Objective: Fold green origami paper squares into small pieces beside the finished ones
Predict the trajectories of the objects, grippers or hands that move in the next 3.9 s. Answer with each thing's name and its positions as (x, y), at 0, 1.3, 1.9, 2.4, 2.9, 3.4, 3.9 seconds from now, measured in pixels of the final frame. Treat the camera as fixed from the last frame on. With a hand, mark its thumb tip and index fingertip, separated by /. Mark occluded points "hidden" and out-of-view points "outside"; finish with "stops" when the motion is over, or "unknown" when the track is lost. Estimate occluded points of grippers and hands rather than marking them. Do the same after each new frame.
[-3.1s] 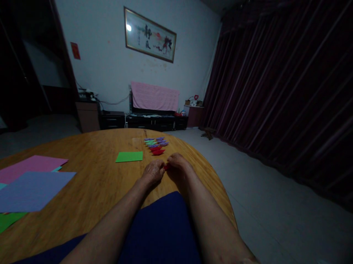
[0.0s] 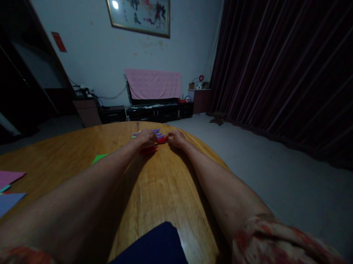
small green origami paper: (100, 158) (100, 158) (100, 158) (111, 160) (100, 167) (92, 170) (90, 169)
right hand: (170, 138)/(165, 138) (169, 139)/(165, 138) (168, 139)/(166, 137) (174, 139)/(168, 138) (161, 159)/(156, 160) (126, 164)/(126, 161) (113, 167)/(118, 164)

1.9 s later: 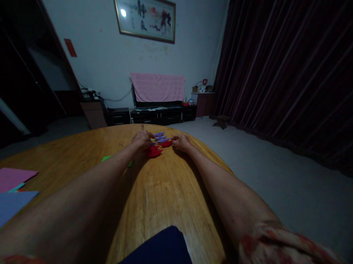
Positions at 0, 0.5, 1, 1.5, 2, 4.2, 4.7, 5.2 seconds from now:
small green origami paper: (108, 159) (117, 163) (104, 170) (96, 173) (93, 172) (68, 164) (60, 170) (56, 174)
left hand: (148, 141)/(153, 138) (127, 150)/(129, 148) (121, 164)/(124, 164) (118, 167)/(120, 166) (116, 167)/(119, 166) (95, 159)/(96, 147) (96, 160)/(94, 142) unknown
right hand: (173, 142)/(170, 140) (179, 143)/(173, 141) (166, 162)/(161, 163) (132, 166)/(132, 163) (120, 169)/(124, 166) (116, 160)/(114, 154) (107, 158)/(107, 160) (111, 164)/(106, 164)

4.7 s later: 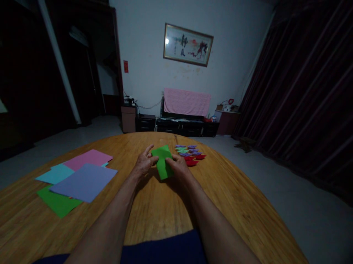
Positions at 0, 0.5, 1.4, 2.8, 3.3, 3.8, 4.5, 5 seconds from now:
small green origami paper: (163, 161) (160, 162) (159, 165) (157, 167) (156, 167) (155, 164) (155, 160) (155, 161)
right hand: (166, 159)/(164, 160) (166, 164)/(162, 163) (166, 166)/(165, 166) (161, 165)/(162, 164) (160, 167)/(161, 164) (161, 163)/(159, 162) (159, 159)/(158, 159) (159, 157)/(159, 160)

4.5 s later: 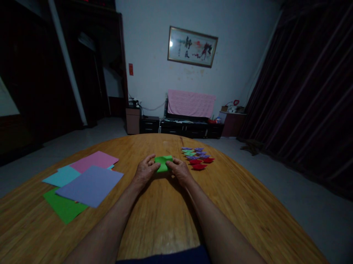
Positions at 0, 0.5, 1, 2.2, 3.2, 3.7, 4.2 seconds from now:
small green origami paper: (163, 164) (163, 164) (164, 164) (159, 173) (157, 164) (157, 162) (156, 160)
left hand: (162, 163)/(159, 158) (161, 163)/(159, 167) (161, 163)/(158, 169) (160, 164)/(159, 168) (154, 159)/(152, 160) (153, 157)/(152, 159) (152, 156)/(150, 158)
right hand: (166, 162)/(165, 162) (167, 160)/(166, 163) (168, 159)/(167, 161) (163, 164)/(163, 168) (158, 164)/(159, 167) (153, 168)/(154, 169) (148, 172)/(151, 172)

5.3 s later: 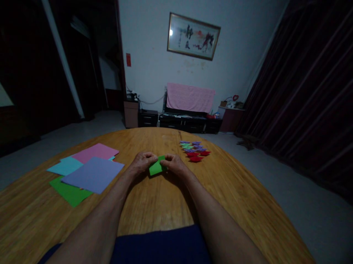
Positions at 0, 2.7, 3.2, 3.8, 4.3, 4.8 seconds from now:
small green origami paper: (158, 166) (151, 174) stops
left hand: (160, 159)/(157, 162) (143, 178)/(144, 176) unknown
right hand: (161, 163)/(161, 163) (161, 183)/(157, 186) (161, 184)/(157, 186) (159, 177)/(157, 181) (158, 175)/(159, 177) (158, 175)/(158, 177)

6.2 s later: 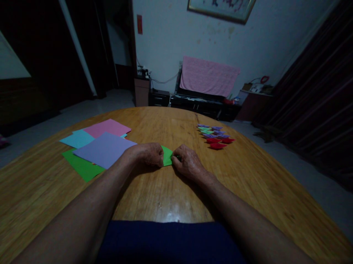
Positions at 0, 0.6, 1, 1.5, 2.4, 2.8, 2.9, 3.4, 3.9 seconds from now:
left hand: (159, 168)/(159, 165) (166, 166)/(160, 165) (167, 167)/(159, 165) (166, 167)/(159, 165) (167, 167)/(159, 165) (167, 165)/(158, 165) (166, 166)/(158, 165) stops

